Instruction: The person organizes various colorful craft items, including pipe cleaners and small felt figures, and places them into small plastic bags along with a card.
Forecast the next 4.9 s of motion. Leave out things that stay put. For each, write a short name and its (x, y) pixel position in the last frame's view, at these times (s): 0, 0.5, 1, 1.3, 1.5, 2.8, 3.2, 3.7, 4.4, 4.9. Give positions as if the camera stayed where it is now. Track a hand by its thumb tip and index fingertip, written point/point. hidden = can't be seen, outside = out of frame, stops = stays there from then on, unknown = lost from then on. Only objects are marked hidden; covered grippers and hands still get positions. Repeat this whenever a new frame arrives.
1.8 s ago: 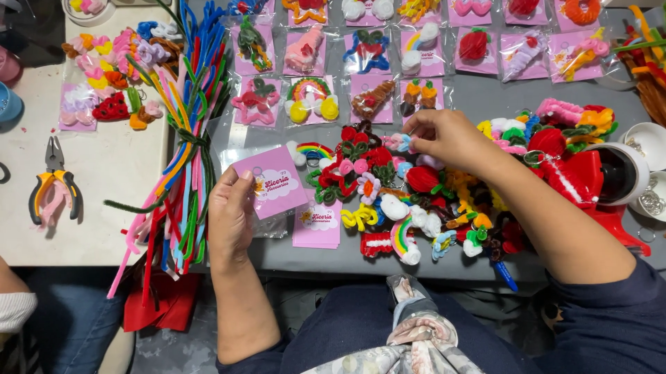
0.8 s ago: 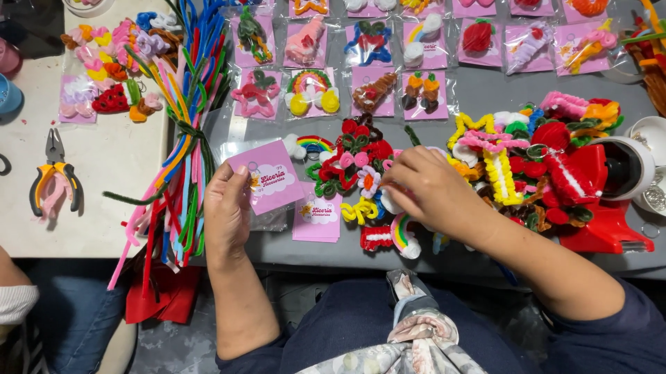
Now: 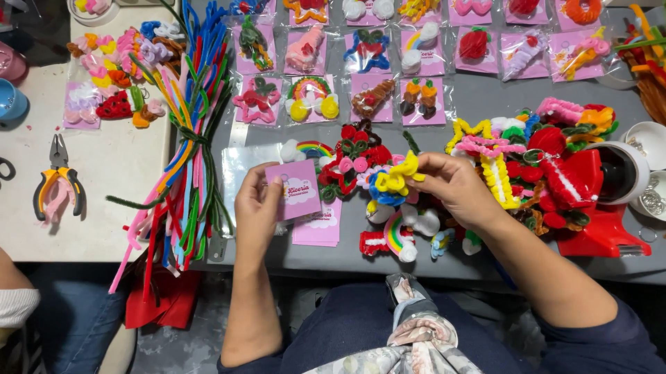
blue and yellow pipe cleaner jellyfish keychain: (393, 181) (441, 152) (497, 141) (465, 160) (428, 176) (403, 186) (411, 192) (418, 183) (415, 193) (422, 190)
left hand: (279, 181)/(279, 165) (291, 177)/(266, 155) (297, 175)/(286, 156) (382, 185)/(398, 177) (405, 175)/(418, 160) (393, 177)/(412, 161) (401, 186)/(421, 168) (382, 176)/(387, 162) (385, 183)/(400, 155) (370, 167)/(384, 161)
right hand: (407, 181)/(404, 176) (455, 166)/(458, 156) (516, 152)/(519, 150) (485, 169)/(481, 168) (448, 186)/(443, 187) (411, 195)/(416, 191) (400, 211)/(421, 164) (405, 192)/(421, 167) (410, 199)/(412, 174) (425, 197)/(422, 173)

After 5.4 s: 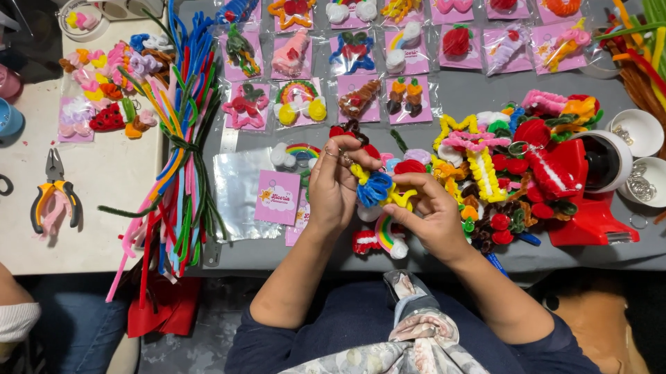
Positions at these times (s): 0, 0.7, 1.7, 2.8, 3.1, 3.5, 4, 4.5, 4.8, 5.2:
blue and yellow pipe cleaner jellyfish keychain: (381, 190) (363, 190) (353, 199) (351, 204) (355, 204) (353, 200) (352, 188) (353, 189) (349, 187) (347, 188)
left hand: (330, 145)/(356, 143) (305, 140)/(326, 139) (292, 144)/(341, 152) (291, 143)/(345, 154) (294, 144)/(349, 157) (297, 141)/(343, 153) (290, 147)/(335, 149) (286, 149)/(337, 149) (277, 152)/(330, 149) (276, 151)/(329, 149)
right hand: (386, 206)/(393, 176) (387, 214)/(393, 190) (376, 219)/(377, 216) (377, 208)/(369, 200) (373, 205)/(371, 209) (381, 206)/(381, 186) (358, 214)/(366, 199) (373, 203)/(372, 201) (365, 215)/(366, 212) (374, 206)/(366, 199)

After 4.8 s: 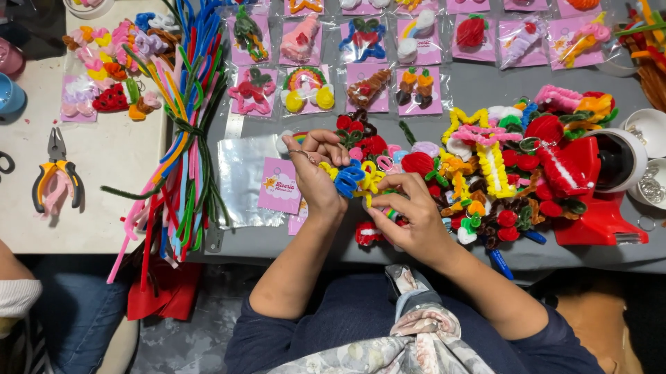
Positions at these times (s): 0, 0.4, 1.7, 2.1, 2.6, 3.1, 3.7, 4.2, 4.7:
blue and yellow pipe cleaner jellyfish keychain: (357, 180) (355, 180) (358, 193) (359, 200) (397, 194) (417, 188) (438, 181) (457, 166) (504, 140)
left hand: (284, 141)/(338, 140) (284, 140)/(338, 140) (288, 141)/(339, 146) (288, 150)/(345, 156) (384, 151)/(408, 145) (405, 166)/(417, 147) (285, 150)/(270, 134) (274, 155)/(262, 146) (241, 152)/(246, 155)
right hand: (372, 208)/(373, 205) (381, 199)/(374, 192) (386, 191)/(377, 182) (374, 201)/(369, 189) (385, 193)/(381, 182) (388, 194)/(403, 200) (452, 153)/(456, 142) (498, 133)/(508, 124) (557, 131)/(559, 119)

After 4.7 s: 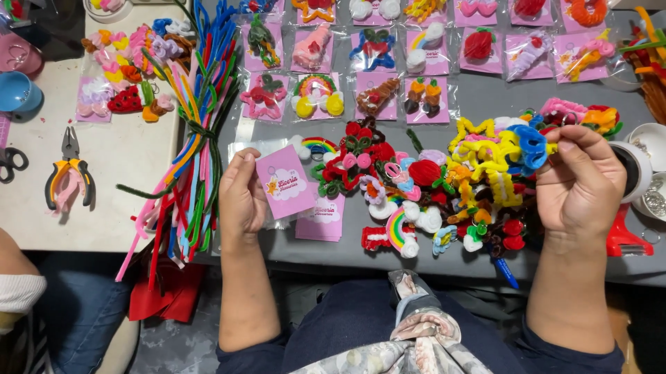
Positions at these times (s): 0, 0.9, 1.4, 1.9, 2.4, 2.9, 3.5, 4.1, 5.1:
clear plastic bag with pink card: (284, 182) (389, 210) (406, 203) (405, 205) (406, 199) (417, 203) (425, 202) (404, 201) (402, 199)
blue and yellow pipe cleaner jellyfish keychain: (510, 151) (546, 125) (543, 124) (574, 113) (551, 131) (532, 126) (479, 102) (443, 126) (425, 132)
left hand: (250, 156)/(255, 159) (389, 196)/(389, 171) (414, 155)/(400, 122) (415, 151)/(429, 147) (398, 148)/(400, 148) (405, 154)/(412, 155) (419, 155)/(423, 159) (413, 147)/(419, 150) (407, 142)/(413, 144)
right hand: (561, 144)/(564, 132) (611, 125)/(615, 111) (609, 118)/(613, 105) (636, 113)/(655, 86) (587, 111)/(598, 101) (572, 91)/(587, 81) (513, 65)/(518, 54) (466, 90)/(463, 80) (446, 101)/(443, 89)

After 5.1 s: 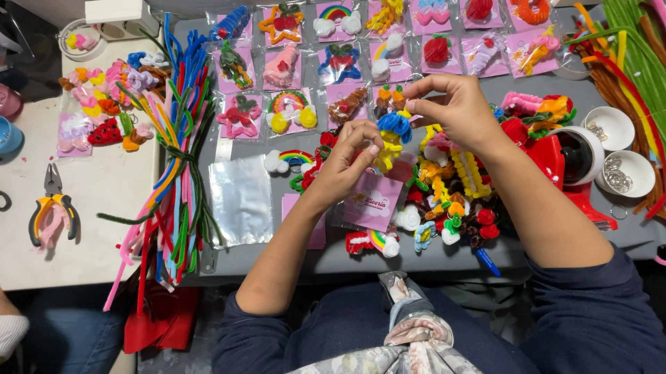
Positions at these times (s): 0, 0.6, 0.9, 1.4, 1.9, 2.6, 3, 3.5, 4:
clear plastic bag with pink card: (373, 199) (371, 198) (369, 198) (367, 203) (365, 206) (372, 213) (369, 213) (359, 212) (355, 211)
blue and yellow pipe cleaner jellyfish keychain: (392, 135) (400, 130) (394, 122) (389, 149) (389, 155) (393, 155) (389, 159) (383, 156) (382, 157)
left hand: (375, 146)/(382, 147) (372, 144)/(376, 141) (371, 146)/(377, 148) (370, 141)/(374, 140) (372, 150)/(376, 148) (379, 155)/(383, 156) (379, 153)/(384, 154) (365, 143)/(373, 144) (364, 144)/(366, 149)
right hand: (408, 104)/(404, 93) (417, 101)/(418, 90) (412, 95)/(412, 87) (396, 114)/(393, 105) (400, 120)/(392, 118) (411, 121)/(402, 119) (405, 124)/(395, 123) (398, 119)/(392, 112) (391, 130)/(389, 126)

